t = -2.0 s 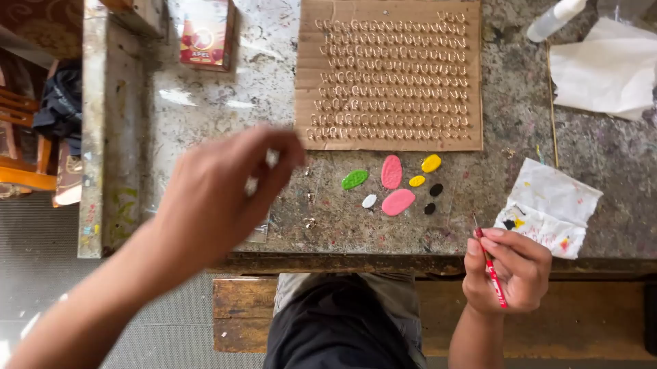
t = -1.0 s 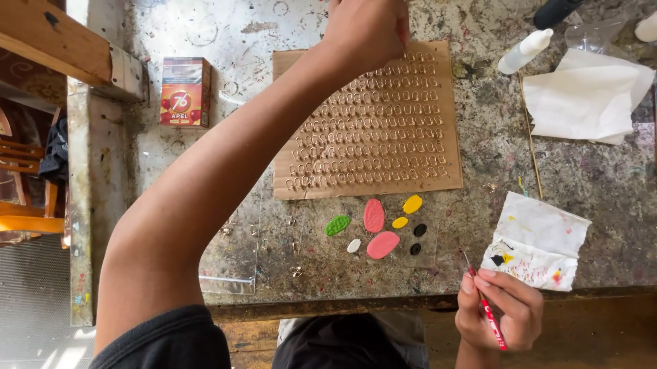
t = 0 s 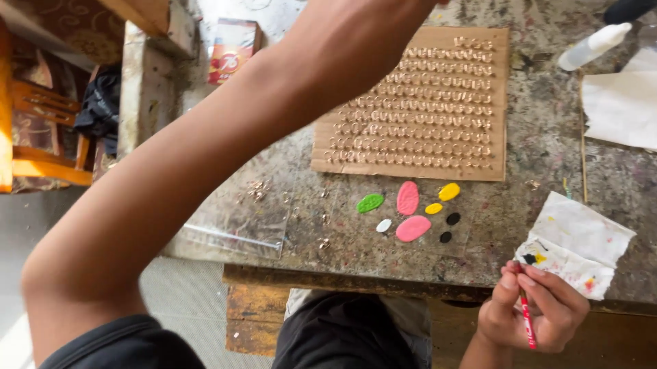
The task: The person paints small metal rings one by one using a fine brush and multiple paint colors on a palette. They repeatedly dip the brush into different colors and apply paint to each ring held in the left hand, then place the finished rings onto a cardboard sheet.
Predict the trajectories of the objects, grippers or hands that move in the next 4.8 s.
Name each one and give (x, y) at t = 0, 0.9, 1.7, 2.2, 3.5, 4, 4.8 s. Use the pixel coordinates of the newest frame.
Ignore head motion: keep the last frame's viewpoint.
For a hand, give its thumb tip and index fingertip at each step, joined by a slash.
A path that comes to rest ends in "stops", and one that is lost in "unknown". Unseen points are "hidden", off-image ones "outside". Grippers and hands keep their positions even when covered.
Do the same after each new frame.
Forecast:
red fine paintbrush: (526, 311) (522, 304) (492, 303) (535, 319) (437, 235) (480, 264) (411, 290)
small metal ring: (323, 244) hidden hidden hidden (354, 275) (365, 271) (363, 271)
left hand: (363, 20)/(420, 7) (314, 253)/(313, 244) (337, 290)/(353, 290) (331, 287)/(331, 290) (344, 273)/(344, 270) (355, 268)/(352, 267) (354, 268)/(352, 266)
right hand: (517, 276)/(529, 281) (511, 265)/(519, 277) (470, 271)/(481, 281) (532, 286)/(537, 299) (414, 214)/(424, 218) (454, 245)/(466, 245) (378, 275)/(387, 278)

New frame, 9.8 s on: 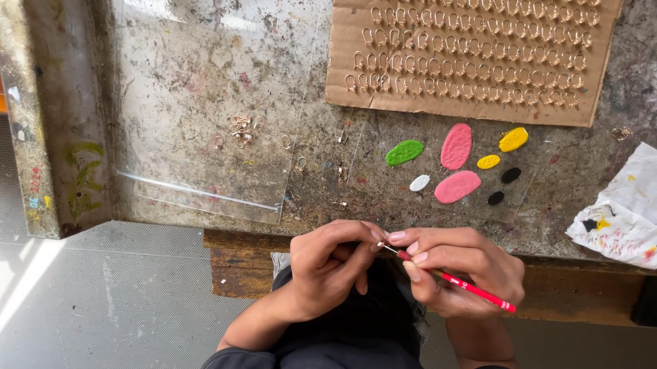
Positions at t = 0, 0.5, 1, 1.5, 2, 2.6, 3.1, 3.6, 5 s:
red fine paintbrush: (455, 280) (455, 280) (455, 281) (455, 282) (455, 288) (431, 283) (427, 310) (644, 291) (581, 247)
small metal ring: (380, 244) (381, 244) (381, 245) (380, 245) (380, 245) (385, 269) (382, 288) (390, 265) (381, 252)
left hand: (372, 241)/(373, 240) (374, 241)/(375, 241) (372, 242)/(374, 241) (374, 241)/(374, 240) (374, 244)/(372, 241) (376, 268)/(374, 265) (378, 280)/(372, 266) (377, 259)/(376, 262) (374, 243)/(375, 246)
right hand: (408, 254)/(416, 261) (410, 253)/(418, 262) (410, 253)/(418, 263) (411, 256)/(418, 263) (414, 265)/(419, 268) (400, 253)/(393, 253) (392, 281)/(385, 274) (637, 289)/outside (543, 222)/(548, 220)

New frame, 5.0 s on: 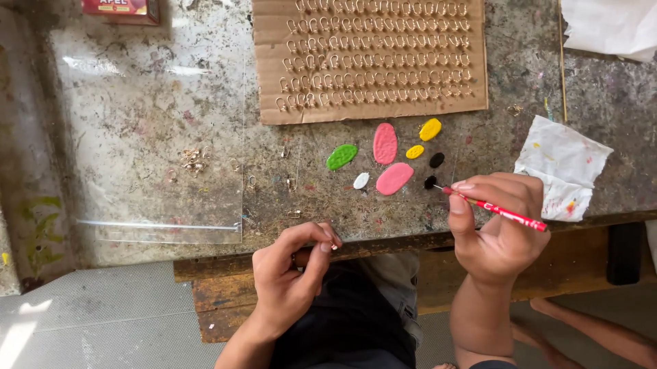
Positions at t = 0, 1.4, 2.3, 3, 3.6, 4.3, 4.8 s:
red fine paintbrush: (494, 208) (399, 266) (397, 265) stops
right hand: (460, 193)/(466, 191) (356, 252)/(365, 255) stops

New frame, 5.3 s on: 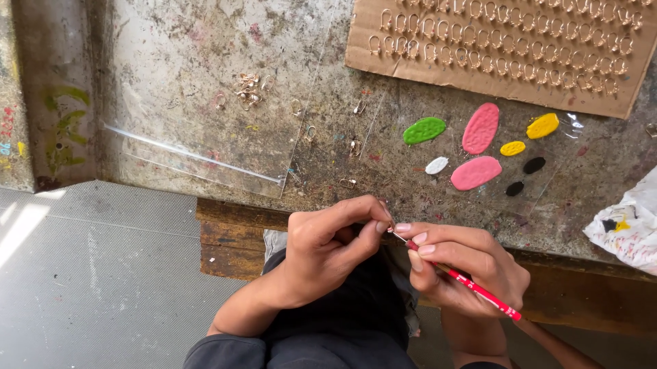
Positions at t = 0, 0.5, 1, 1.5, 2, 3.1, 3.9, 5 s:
red fine paintbrush: (462, 279) (460, 278) (456, 279) (456, 280) (464, 289) (594, 302) (588, 228) (599, 202)
right hand: (417, 251)/(426, 253) (415, 250)/(423, 253) (412, 257)/(419, 254) (411, 254)/(418, 253) (418, 263)/(432, 262) (605, 263)/(589, 281) (550, 190)/(558, 197) (560, 161)/(562, 169)

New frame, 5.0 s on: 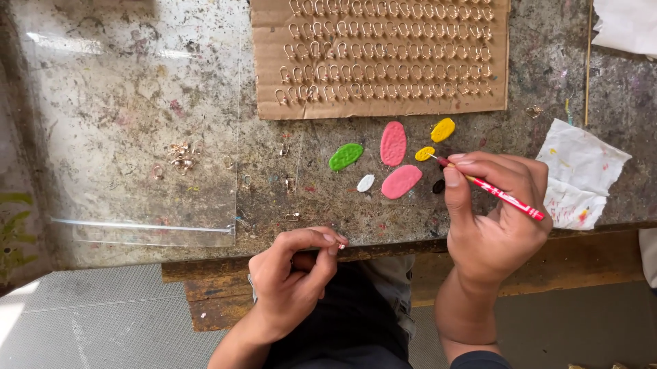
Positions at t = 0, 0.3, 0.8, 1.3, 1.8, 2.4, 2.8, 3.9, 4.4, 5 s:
red fine paintbrush: (491, 189) (507, 219) (404, 278) (397, 276) stops
right hand: (453, 161)/(459, 167) (457, 205)/(461, 201) (359, 258)/(372, 261) stops

